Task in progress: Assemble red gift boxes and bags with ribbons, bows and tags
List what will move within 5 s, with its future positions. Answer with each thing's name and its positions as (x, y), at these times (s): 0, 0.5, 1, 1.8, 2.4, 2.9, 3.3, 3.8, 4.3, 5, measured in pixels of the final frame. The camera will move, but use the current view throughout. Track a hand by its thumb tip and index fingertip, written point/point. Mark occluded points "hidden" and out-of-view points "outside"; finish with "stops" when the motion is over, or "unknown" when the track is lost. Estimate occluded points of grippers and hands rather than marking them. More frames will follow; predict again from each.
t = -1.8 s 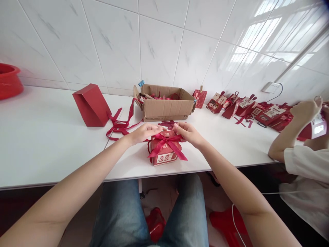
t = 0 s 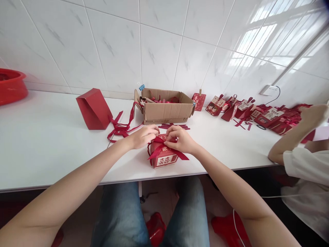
red gift box with ribbon bow: (164, 152) (162, 148) (162, 149) (222, 123) stops
plain red gift bag: (95, 110) (94, 107) (96, 109) (96, 108) (130, 116) (158, 125) (162, 125) (165, 122) (168, 123) (160, 128)
white illustrated tag card: hidden hidden hidden hidden hidden hidden hidden hidden (161, 93) (158, 124)
left hand: (158, 134)/(155, 142) (108, 113)/(81, 104) (106, 119)/(88, 115) (106, 120)/(88, 114) (125, 124)/(118, 119) (150, 130)/(146, 116) (153, 117)/(152, 113) (146, 99)/(148, 95) (153, 94)/(152, 94) (147, 131)/(153, 128)
right hand: (164, 142)/(168, 145) (178, 164)/(182, 130) (169, 164)/(175, 130) (212, 144)/(232, 137) (202, 131)/(206, 126) (165, 120)/(170, 109) (166, 120)/(168, 117) (168, 119)/(171, 122) (169, 118)/(170, 119) (167, 122)/(166, 119)

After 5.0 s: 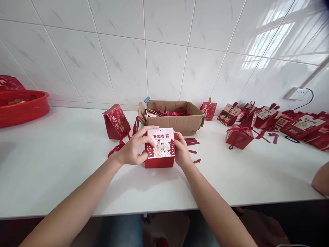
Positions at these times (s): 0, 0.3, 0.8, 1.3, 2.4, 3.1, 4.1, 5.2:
plain red gift bag: (160, 154) (160, 153) (160, 153) (160, 153) (159, 153) (158, 153) (158, 139) (157, 136)
white illustrated tag card: (161, 143) (162, 143) (162, 144) (162, 143) (161, 144) (158, 143) (160, 130) (157, 128)
dark red handle strap: (197, 161) (197, 161) (197, 161) (197, 161) (197, 161) hidden (194, 157) (180, 71)
left hand: (148, 151)/(155, 149) (154, 145)/(159, 142) (158, 139)/(152, 129) (157, 137)/(153, 131) (158, 139)/(149, 126) (158, 138)/(152, 136) (159, 127)/(154, 124) (163, 105)/(165, 103)
right hand: (172, 139)/(171, 136) (174, 138)/(173, 137) (167, 138)/(170, 137) (166, 139)/(169, 135) (166, 138)/(169, 138) (179, 137)/(179, 131) (204, 158)/(199, 158) (167, 104)/(171, 101)

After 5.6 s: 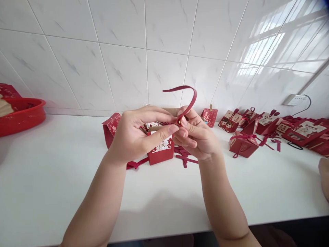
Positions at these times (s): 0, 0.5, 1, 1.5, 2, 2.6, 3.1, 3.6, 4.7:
dark red handle strap: (192, 91) (185, 92) (183, 93) (171, 100) (192, 103) (174, 118) (176, 120) (168, 124) (160, 131)
left hand: (178, 128)/(182, 127) (177, 120)/(181, 125) (178, 119)/(178, 123) (173, 118)/(176, 124) (172, 119)/(173, 122) (164, 135)/(160, 132) (163, 135)/(159, 131) (162, 136)/(158, 130) (161, 142)/(158, 136)
right hand: (180, 119)/(180, 119) (178, 122)/(184, 121) (175, 119)/(181, 121) (181, 113)/(174, 115) (177, 123)/(177, 121) (167, 123)/(171, 125) (168, 125)/(169, 126) (165, 134)/(167, 135) (166, 138)/(166, 140)

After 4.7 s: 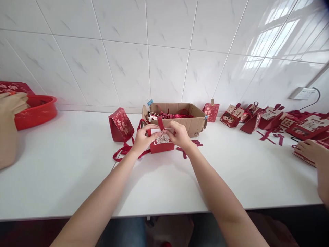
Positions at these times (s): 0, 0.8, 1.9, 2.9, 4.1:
plain red gift bag: (162, 141) (163, 149) (159, 150) (159, 153) (161, 149)
dark red handle strap: (160, 123) (160, 145) (159, 148) (160, 154) (161, 147)
left hand: (162, 135)/(159, 129) (158, 144)/(164, 140) (156, 151)/(162, 141) (159, 149)/(156, 142) (163, 149)/(160, 140)
right hand: (165, 130)/(166, 133) (169, 149)/(163, 152) (165, 149)/(164, 143) (165, 151)/(163, 148) (168, 149)/(164, 148)

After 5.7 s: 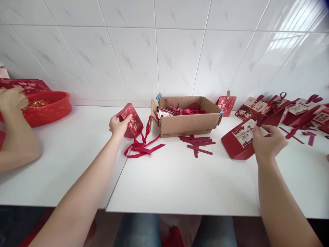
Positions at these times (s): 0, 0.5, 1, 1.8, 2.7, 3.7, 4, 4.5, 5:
plain red gift bag: (240, 141) (245, 133) stops
white illustrated tag card: (245, 134) (246, 129) (247, 125) stops
dark red handle strap: (260, 121) (259, 117) (258, 113) stops
red floral patterned gift bag: (131, 121) (125, 126) (172, 144) stops
dark red handle strap: hidden hidden hidden hidden (173, 114) (176, 163) (174, 170) (173, 173) (179, 165)
open cardboard box of ribbons: (187, 116) (187, 116) (188, 114) (191, 111) (191, 110) (188, 115) stops
left hand: (130, 116)/(121, 115) (122, 116)/(113, 114) (157, 140)/(162, 129) (182, 110)/(183, 109) (182, 106)/(180, 104) (177, 142)/(171, 140) (179, 154)/(173, 150) (177, 160)/(172, 157) (181, 156)/(175, 153)
right hand: (256, 126)/(259, 126) (227, 117)/(234, 109) (193, 125)/(190, 123) (193, 132)/(189, 131) (194, 132)/(188, 131) (192, 141)/(190, 129) (181, 153)/(176, 150) (179, 157)/(177, 158) (182, 153)/(181, 157)

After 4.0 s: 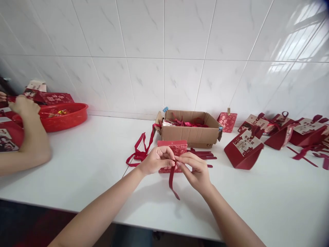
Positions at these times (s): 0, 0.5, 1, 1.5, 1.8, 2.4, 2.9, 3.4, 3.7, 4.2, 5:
red floral patterned gift bag: (172, 154) (172, 154) (172, 154) (172, 154) (172, 154) (172, 154) (172, 154) (172, 154) (174, 157) (174, 166) (176, 169)
dark red handle strap: (171, 180) (170, 184) (177, 177) (176, 170) (171, 174) (174, 163) (174, 162) (176, 158) (177, 157) (172, 163) (175, 162)
left hand: (177, 164)/(172, 161) (175, 171)/(170, 168) (179, 167)/(174, 164) (177, 167)/(175, 165) (176, 168)/(174, 167) (176, 162)/(173, 162) (174, 162)/(172, 161) (167, 155)/(163, 147) (168, 151)/(160, 135) (172, 157)/(172, 155) (174, 164)/(170, 151)
right hand: (179, 164)/(174, 160) (177, 168)/(175, 169) (180, 165)/(179, 168) (182, 165)/(178, 168) (182, 165)/(177, 168) (176, 166)/(176, 163) (176, 165)/(174, 161) (182, 158)/(181, 156) (181, 156)/(181, 154) (179, 160)/(178, 159) (180, 162)/(187, 163)

